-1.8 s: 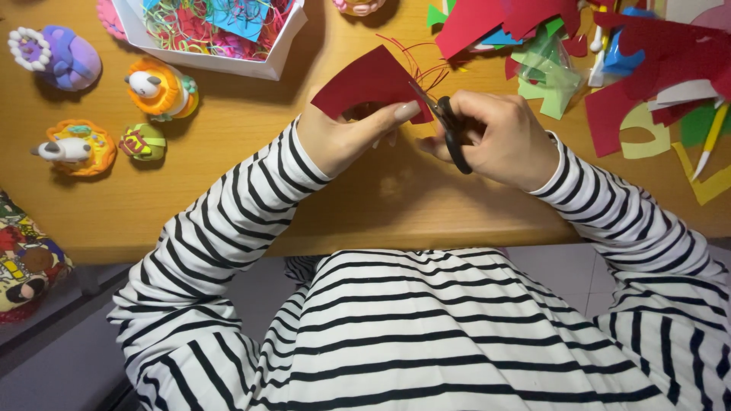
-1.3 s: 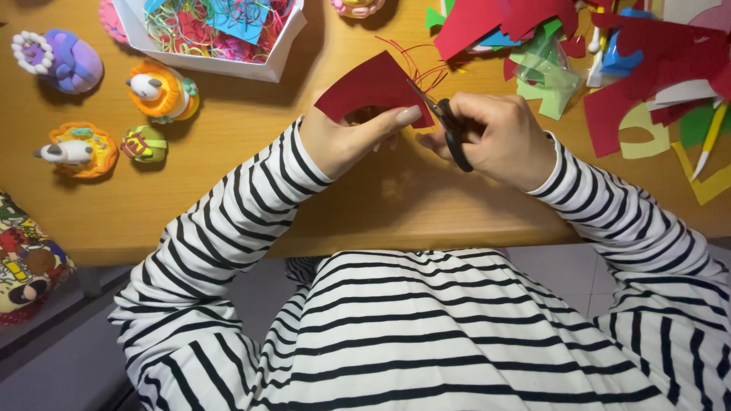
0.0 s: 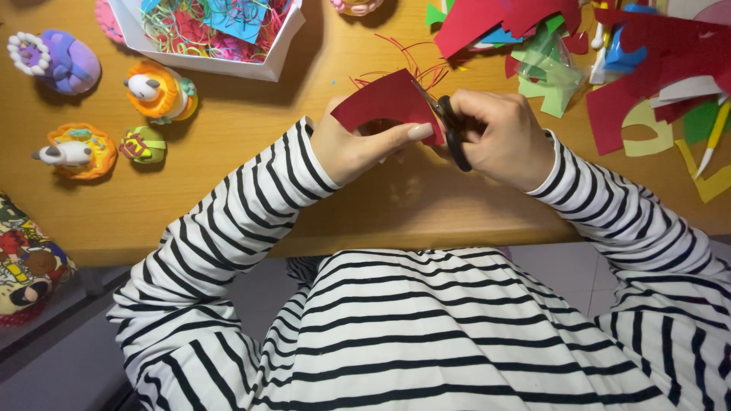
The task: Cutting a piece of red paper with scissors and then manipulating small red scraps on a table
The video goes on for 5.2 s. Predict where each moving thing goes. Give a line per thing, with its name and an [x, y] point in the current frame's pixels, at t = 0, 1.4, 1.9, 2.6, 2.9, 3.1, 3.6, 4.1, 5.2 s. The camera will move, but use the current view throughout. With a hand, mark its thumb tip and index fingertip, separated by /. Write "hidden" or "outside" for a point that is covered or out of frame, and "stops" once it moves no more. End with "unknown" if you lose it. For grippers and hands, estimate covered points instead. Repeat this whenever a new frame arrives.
red paper piece: [391, 98] [379, 84] [352, 61] [355, 64] [354, 63] [360, 68] [366, 77] [376, 86] [394, 103]
black-handled scissors: [443, 116] [455, 100] [438, 115] [437, 115] [441, 114] stops
left hand: [429, 126]/[426, 126] [415, 112]/[408, 114] [398, 80]/[385, 103] [404, 87]/[390, 105] [402, 85]/[386, 111] [405, 92]/[392, 108] [410, 102]/[408, 108] [416, 111]/[414, 117] [429, 131]/[429, 133]
right hand: [428, 144]/[453, 131] [429, 131]/[448, 129] [422, 167]/[443, 134] [422, 166]/[450, 136] [423, 156]/[454, 141] [423, 158]/[451, 138] [422, 148]/[458, 137] [422, 142]/[457, 136] [455, 126]/[458, 129]

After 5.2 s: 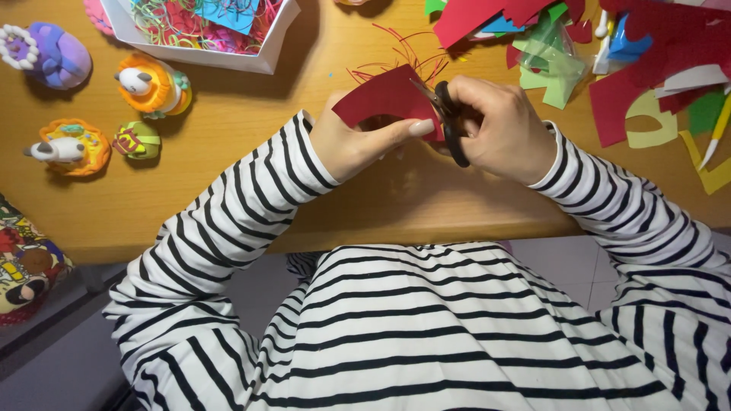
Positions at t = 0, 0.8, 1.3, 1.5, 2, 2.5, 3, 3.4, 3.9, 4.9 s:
red paper piece: [391, 95] [394, 103] [377, 81] [331, 44] [349, 56] [346, 57] [359, 68] [368, 73] [374, 79] [386, 91]
black-handled scissors: [442, 110] [444, 109] [455, 94] [443, 103] [438, 110] stops
left hand: [427, 124]/[427, 126] [432, 134]/[435, 132] [416, 105]/[406, 122] [389, 62]/[382, 86] [398, 79]/[389, 95] [396, 78]/[384, 101] [404, 93]/[406, 88] [411, 99]/[411, 105] [416, 107]/[416, 115] [424, 121]/[425, 124]
right hand: [454, 119]/[457, 121] [433, 128]/[454, 124] [426, 131]/[452, 121] [421, 155]/[443, 120] [418, 163]/[449, 125] [421, 154]/[454, 132] [419, 151]/[455, 128] [422, 145]/[452, 127] [419, 134]/[455, 126] [450, 120]/[462, 127]

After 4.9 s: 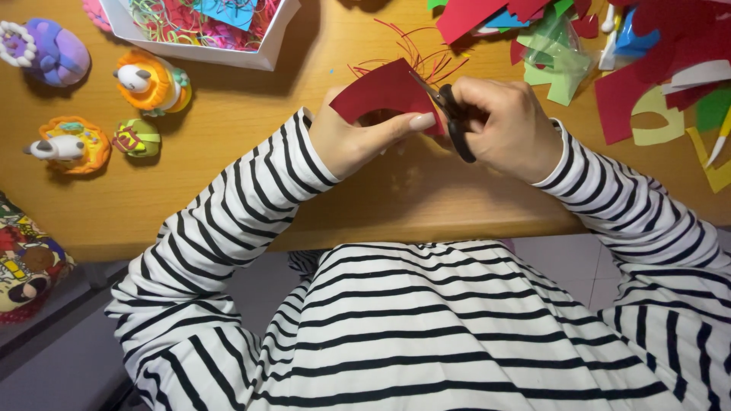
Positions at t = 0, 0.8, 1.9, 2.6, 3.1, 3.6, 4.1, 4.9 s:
red paper piece: [388, 89] [397, 103] [334, 43] [349, 52] [347, 52] [357, 60] [361, 65] [380, 80]
left hand: [427, 119]/[428, 122] [436, 133]/[436, 128] [396, 61]/[376, 96] [402, 74]/[396, 92] [401, 74]/[389, 98] [409, 85]/[402, 93] [411, 90]/[409, 97] [422, 104]/[428, 105]
right hand: [454, 117]/[466, 124] [428, 131]/[455, 121] [426, 151]/[448, 121] [422, 163]/[448, 127] [422, 153]/[464, 126] [422, 151]/[460, 128] [424, 136]/[472, 125] [424, 138]/[452, 121]

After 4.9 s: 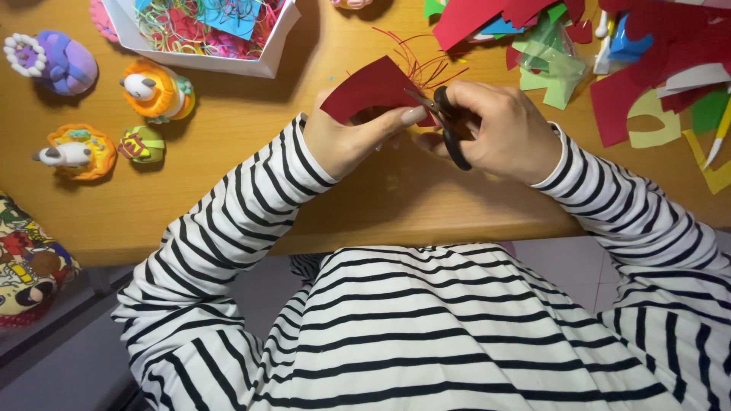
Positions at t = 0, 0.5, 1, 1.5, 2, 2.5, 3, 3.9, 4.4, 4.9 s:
red paper piece: [377, 86] [382, 91] [382, 92] [389, 99] [393, 102] [387, 93] [344, 55] stops
black-handled scissors: [439, 113] [440, 112] [440, 113] [441, 113] [443, 111] [447, 99] [449, 97] [440, 108] stops
left hand: [418, 109]/[424, 109] [422, 116]/[426, 115] [423, 120]/[426, 121] [430, 127]/[430, 126] [434, 130]/[431, 126] [425, 123]/[422, 121] [396, 80]/[393, 90] [396, 83]/[395, 81] stops
right hand: [421, 142]/[449, 125] [424, 139]/[448, 125] [423, 136]/[456, 129] [428, 133]/[454, 128] [426, 141]/[454, 128] [430, 122]/[455, 126] [425, 147]/[447, 120] [423, 158]/[458, 120] stops

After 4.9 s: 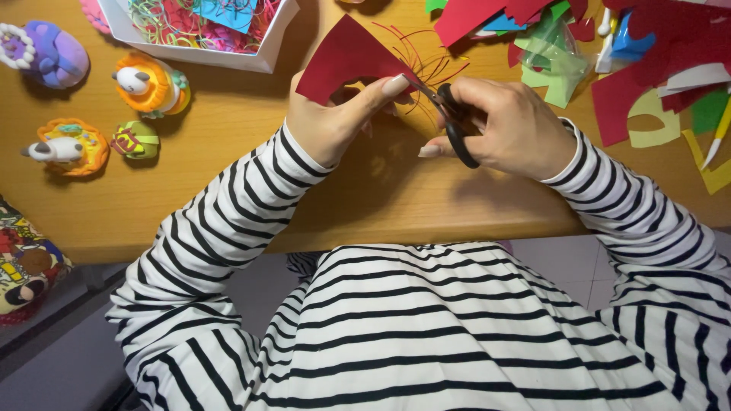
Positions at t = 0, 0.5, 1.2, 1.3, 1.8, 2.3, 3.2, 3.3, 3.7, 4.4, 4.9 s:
red paper piece: [348, 54] [358, 62] [370, 71] [368, 71] [377, 83] [385, 92] [392, 103] [391, 103] [380, 84] [346, 56] [344, 55]
black-handled scissors: [443, 107] [443, 107] [442, 108] [443, 108] [442, 110] [441, 109] [444, 109] [444, 109] [455, 96] [440, 109] [445, 107]
left hand: [401, 80]/[401, 79] [406, 91]/[408, 91] [415, 101]/[415, 102] [414, 101]/[413, 98] [419, 114]/[420, 112] [426, 122]/[428, 120] [432, 133]/[436, 133] [431, 134]/[433, 133] [422, 115]/[421, 114] [404, 81]/[390, 97] [401, 80]/[393, 92]
right hand: [424, 155]/[461, 124] [424, 152]/[466, 122] [422, 149]/[469, 121] [424, 143]/[464, 124] [439, 142]/[454, 123] [433, 139]/[451, 120] [433, 128]/[457, 124] [439, 125]/[458, 126] [427, 126]/[459, 124] [422, 160]/[456, 127] [425, 146]/[476, 125]

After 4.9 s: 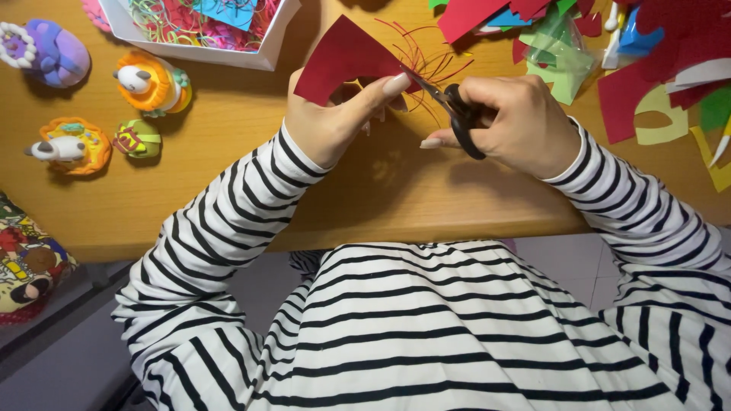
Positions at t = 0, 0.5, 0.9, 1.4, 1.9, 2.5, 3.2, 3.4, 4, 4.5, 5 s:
red paper piece: [345, 53] [356, 62] [366, 73] [376, 78] [384, 88] [392, 94] [382, 82] [337, 48] [345, 51] stops
black-handled scissors: [448, 105] [447, 105] [446, 105] [445, 105] [443, 106] [445, 104] [455, 94] [455, 91] [443, 105] stops
left hand: [403, 78]/[395, 90] [410, 89]/[407, 97] [416, 99]/[410, 111] [423, 107]/[421, 112] [428, 115]/[430, 118] [433, 124]/[437, 121] [426, 111]/[423, 112] [401, 70]/[396, 81] [404, 74]/[403, 81] [405, 77]/[396, 90] [404, 76]/[396, 88]
right hand: [427, 144]/[480, 123] [428, 131]/[477, 121] [433, 126]/[460, 118] [426, 130]/[460, 116] [428, 132]/[450, 115] [428, 128]/[456, 114] [436, 116]/[470, 122] [431, 144]/[461, 116] [426, 156]/[472, 121] [423, 158]/[473, 124] [426, 150]/[476, 123]

